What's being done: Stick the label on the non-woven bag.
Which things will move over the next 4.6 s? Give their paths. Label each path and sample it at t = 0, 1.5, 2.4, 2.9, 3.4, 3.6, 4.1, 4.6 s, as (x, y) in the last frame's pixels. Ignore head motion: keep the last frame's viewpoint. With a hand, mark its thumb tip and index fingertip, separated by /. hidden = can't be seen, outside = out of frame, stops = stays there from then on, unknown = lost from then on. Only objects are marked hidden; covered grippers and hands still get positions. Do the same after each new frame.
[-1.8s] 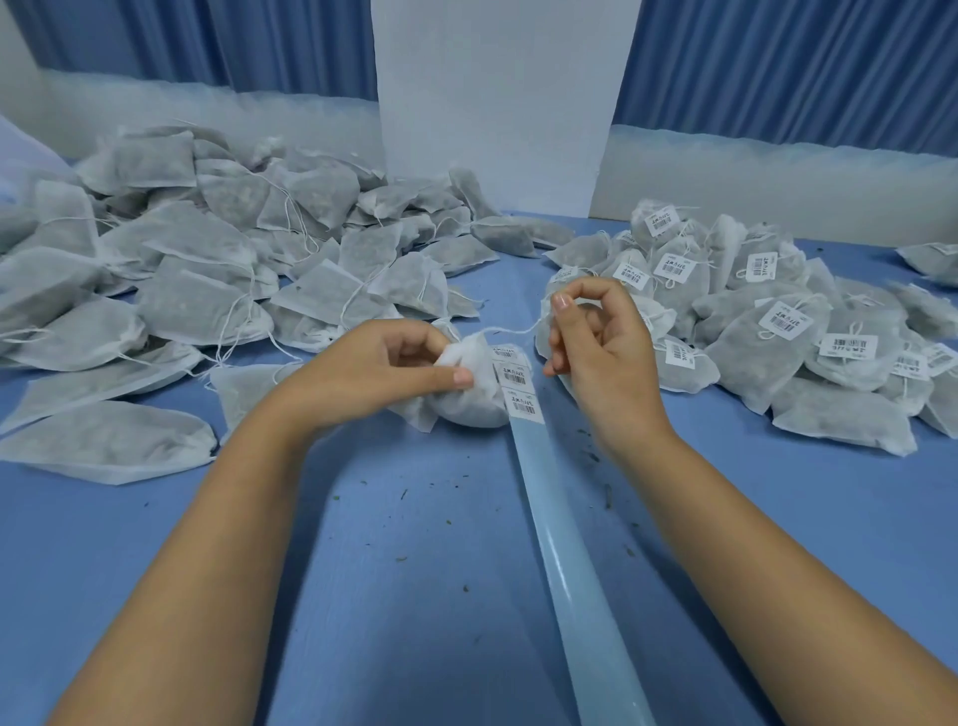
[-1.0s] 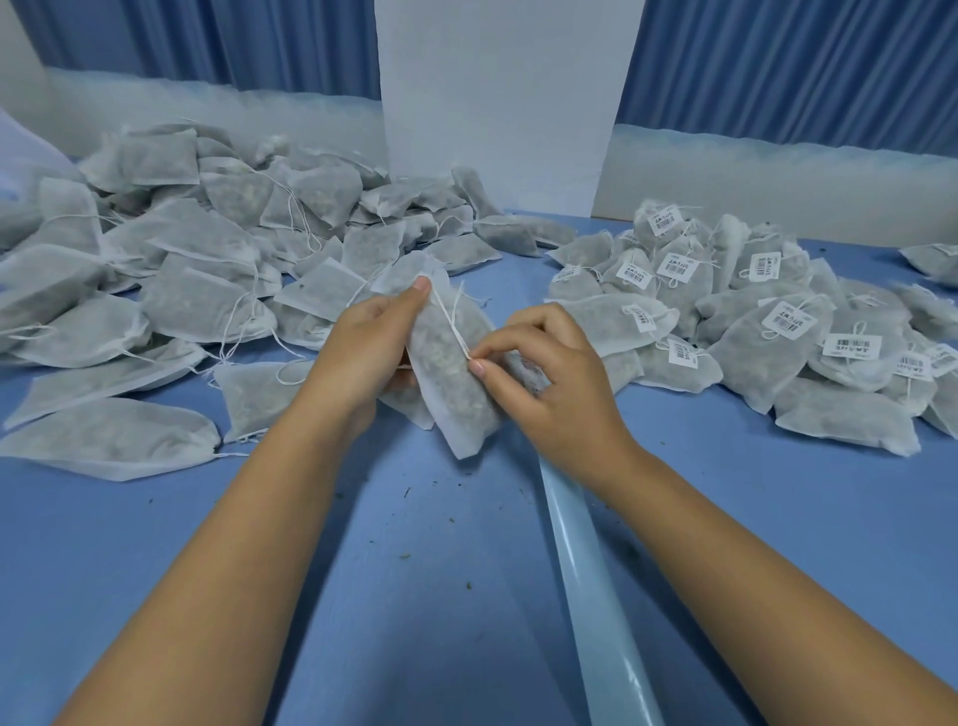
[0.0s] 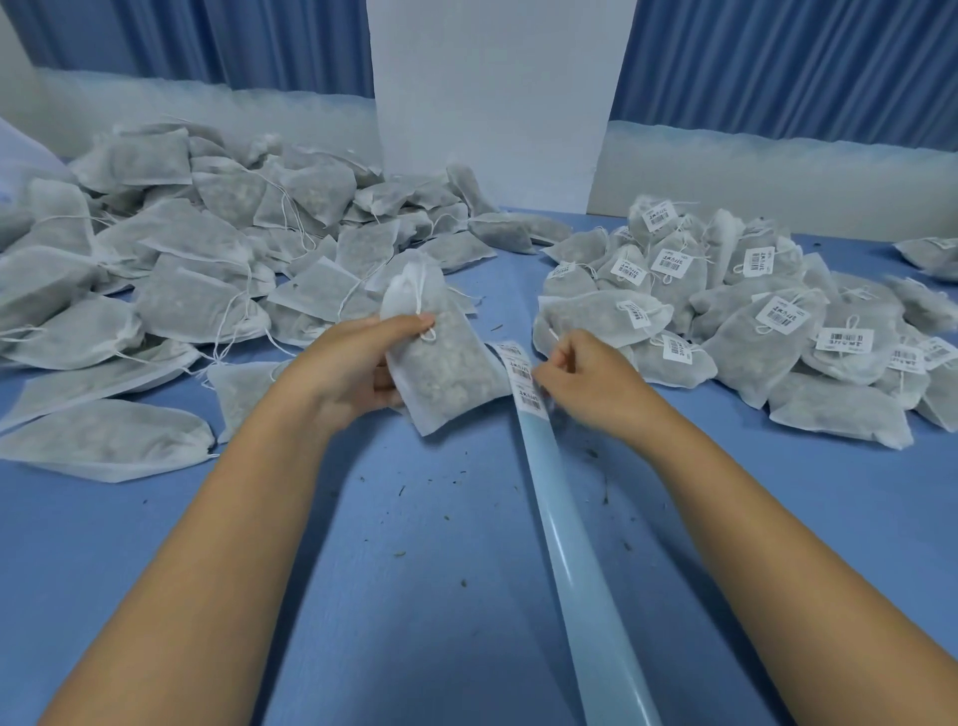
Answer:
white non-woven drawstring bag: (439, 352) (423, 359) (487, 402) (471, 378) (479, 381) stops
white barcode label: (528, 398) (482, 385) (537, 280) (526, 301) (488, 333) (493, 334) (489, 334) (488, 328)
label roll with light blue backing strip: (561, 521) (539, 522) (553, 520) stops
left hand: (436, 319)/(433, 328) (447, 342)/(458, 353) (513, 373)/(503, 387) (487, 360)/(478, 369) (500, 359)/(490, 345) (503, 365)/(496, 340) (475, 307)/(489, 342) (468, 302)/(481, 339)
right hand: (537, 370)/(550, 378) (493, 376)/(489, 361) (514, 328)/(543, 269) (537, 299)/(541, 289) (499, 336)/(494, 326) (504, 335)/(500, 324) (493, 334)/(517, 314) (492, 330)/(481, 333)

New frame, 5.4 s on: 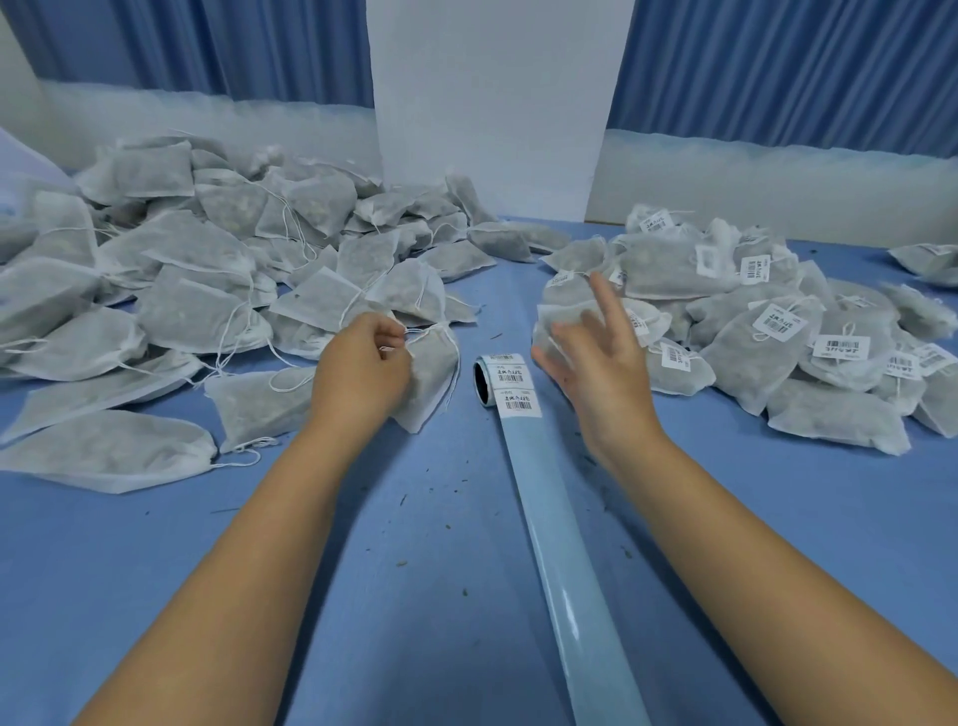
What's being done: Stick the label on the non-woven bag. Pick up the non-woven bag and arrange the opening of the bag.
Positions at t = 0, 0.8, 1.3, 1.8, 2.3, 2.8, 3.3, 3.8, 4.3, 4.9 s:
white non-woven drawstring bag: (425, 374) (463, 330) (477, 386) (449, 371) (436, 395) (455, 393) (446, 411) (442, 433) (442, 428) (440, 439)
left hand: (395, 347)/(404, 337) (452, 355)/(455, 335) (504, 386)/(490, 360) (478, 339)/(489, 332) (478, 361)/(487, 359) (492, 366)/(508, 367) (475, 335)/(496, 317) (499, 377)/(504, 396) (478, 337)/(495, 353) (481, 342)/(494, 354)
right hand: (553, 317)/(586, 268) (487, 351)/(500, 333) (494, 344)/(509, 321) (490, 356)/(495, 333) (487, 360)/(481, 352) (508, 345)/(497, 341) (496, 360)/(483, 364) (519, 334)/(506, 330) (500, 358)/(494, 345) (492, 359)/(491, 364)

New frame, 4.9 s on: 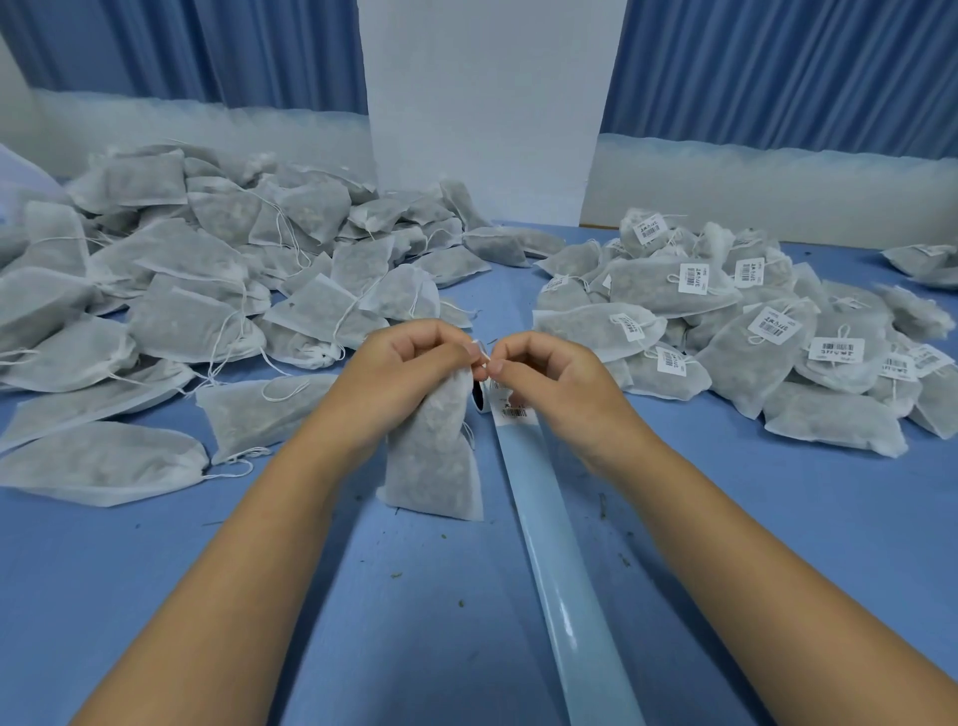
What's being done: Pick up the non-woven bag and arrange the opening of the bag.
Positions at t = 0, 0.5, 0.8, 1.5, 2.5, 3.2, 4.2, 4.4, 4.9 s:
white non-woven drawstring bag: (434, 448) (456, 425) (443, 421) (438, 424) (441, 431) (439, 433) (461, 456) (470, 461) (463, 446)
left hand: (475, 349)/(488, 361) (496, 343)/(501, 344) (480, 348)/(486, 354) (480, 359)/(477, 363) (477, 349)/(491, 367) (501, 378)/(499, 376) (510, 397)/(505, 421) (516, 405)/(507, 424) (524, 380)/(504, 400)
right hand: (486, 366)/(485, 371) (506, 344)/(506, 351) (486, 365)/(496, 364) (492, 369)/(488, 379) (485, 365)/(484, 364) (492, 352)/(488, 354) (529, 321)/(530, 334) (528, 324)/(526, 336) (545, 311)/(541, 321)

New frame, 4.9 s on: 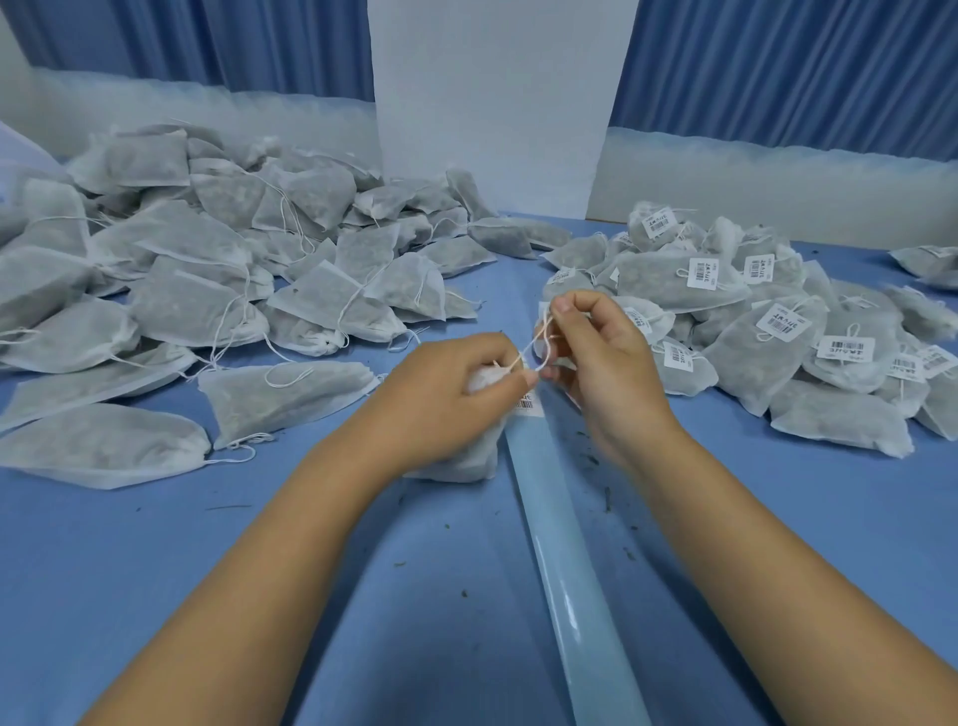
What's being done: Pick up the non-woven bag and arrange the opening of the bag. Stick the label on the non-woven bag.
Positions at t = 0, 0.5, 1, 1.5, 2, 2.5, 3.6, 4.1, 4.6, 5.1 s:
white non-woven drawstring bag: (469, 437) (449, 405) (453, 395) (455, 385) (436, 398) (422, 390) (422, 383) (459, 430) (476, 430) (461, 406)
white barcode label: (527, 404) (527, 404) (522, 407) (519, 409) (515, 411) (504, 400) (534, 319) (567, 269) (555, 270) (504, 355)
left hand: (533, 371)/(511, 391) (480, 352)/(466, 385) (459, 302)/(429, 353) (484, 341)/(472, 353) (463, 352)/(467, 359) (461, 340)/(470, 351) (458, 340)/(468, 348) (504, 391)/(498, 393) (504, 415)/(499, 392) (484, 381)/(462, 375)
right hand: (555, 303)/(550, 312) (562, 286)/(558, 293) (475, 367)/(473, 369) (474, 374)/(471, 373) (521, 409)/(538, 401) (509, 401)/(507, 379) (549, 324)/(550, 319) (542, 317)/(565, 262) (514, 337)/(557, 267) (504, 345)/(506, 348)

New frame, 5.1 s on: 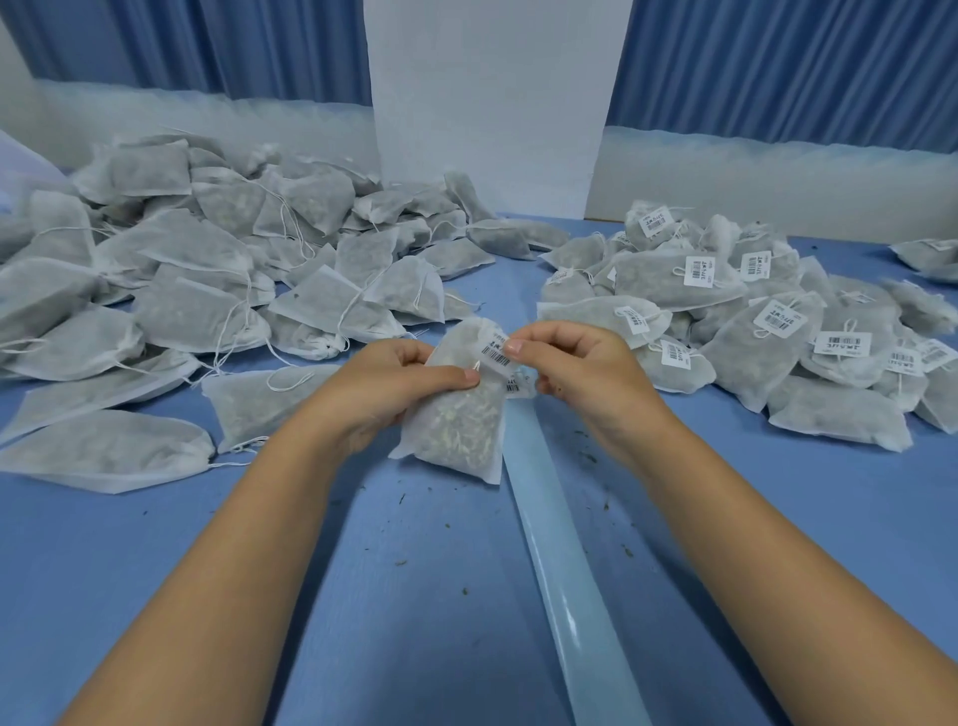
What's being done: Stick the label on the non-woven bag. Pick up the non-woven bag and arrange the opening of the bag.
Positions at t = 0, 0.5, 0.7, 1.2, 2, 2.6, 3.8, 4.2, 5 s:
white non-woven drawstring bag: (460, 406) (471, 416) (473, 403) (476, 397) (465, 363) (694, 294) stops
white non-woven drawstring bag: (265, 401) (265, 401) (265, 401) (265, 401) (265, 401) (251, 405) (403, 441) (390, 447) (402, 452)
white barcode label: (500, 355) (495, 361) (488, 353) (493, 343) (465, 307) (701, 322) stops
left hand: (481, 382)/(461, 375) (507, 366)/(478, 380) (479, 339)/(473, 368) (482, 328)/(490, 341) (442, 298)/(456, 330) (369, 375)/(358, 349) (498, 372)/(496, 367) (475, 357)/(481, 384) (473, 377)/(481, 398)
right hand: (501, 346)/(502, 348) (495, 356)/(499, 350) (494, 345)/(509, 316) (505, 330)/(498, 351) (478, 360)/(507, 335) (545, 329)/(537, 292) (499, 347)/(490, 360) (551, 346)/(530, 297) (501, 358)/(497, 365)

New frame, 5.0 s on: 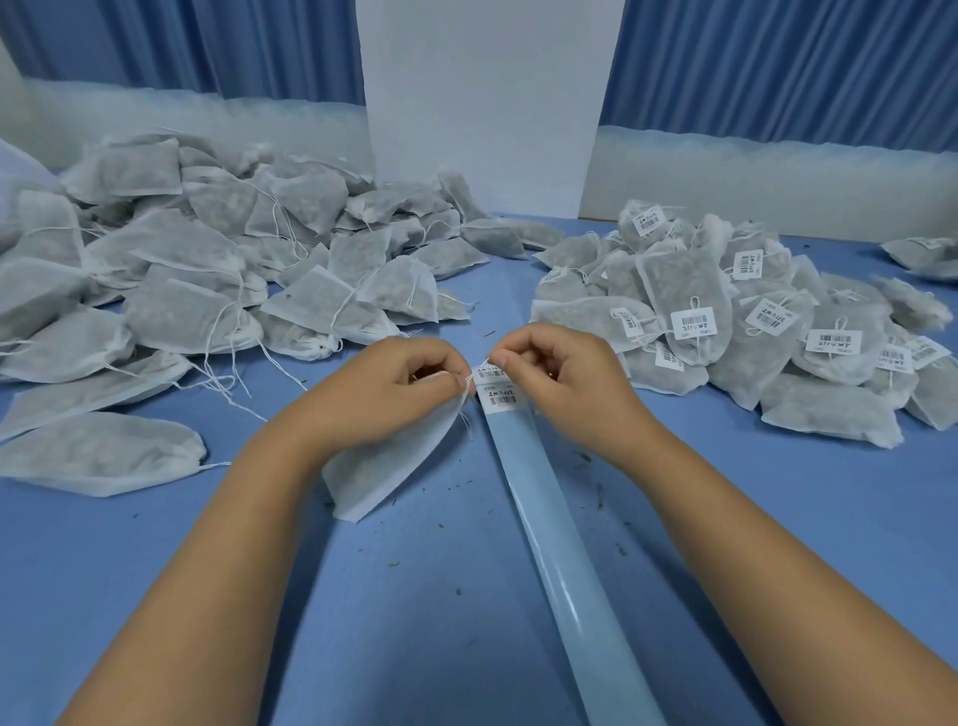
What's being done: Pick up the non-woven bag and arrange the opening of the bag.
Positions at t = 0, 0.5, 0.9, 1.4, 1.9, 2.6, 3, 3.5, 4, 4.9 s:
white non-woven drawstring bag: (392, 454) (396, 434) (396, 483) (411, 461) (406, 461) (398, 478) (400, 469) (402, 466) (400, 459) (399, 483)
left hand: (465, 377)/(474, 399) (454, 333)/(469, 316) (502, 399)/(507, 419) (478, 359)/(477, 375) (482, 364)/(486, 365) (479, 382)/(477, 396) (486, 373)/(483, 373) (480, 366)/(494, 371) (474, 359)/(484, 357) (492, 384)/(492, 394)
right hand: (494, 358)/(490, 365) (476, 369)/(466, 372) (491, 355)/(477, 345) (484, 365)/(474, 362) (496, 371)/(498, 373) (490, 383)/(478, 385) (484, 373)/(478, 382) (492, 367)/(478, 368) (490, 374)/(478, 366) (502, 345)/(502, 348)

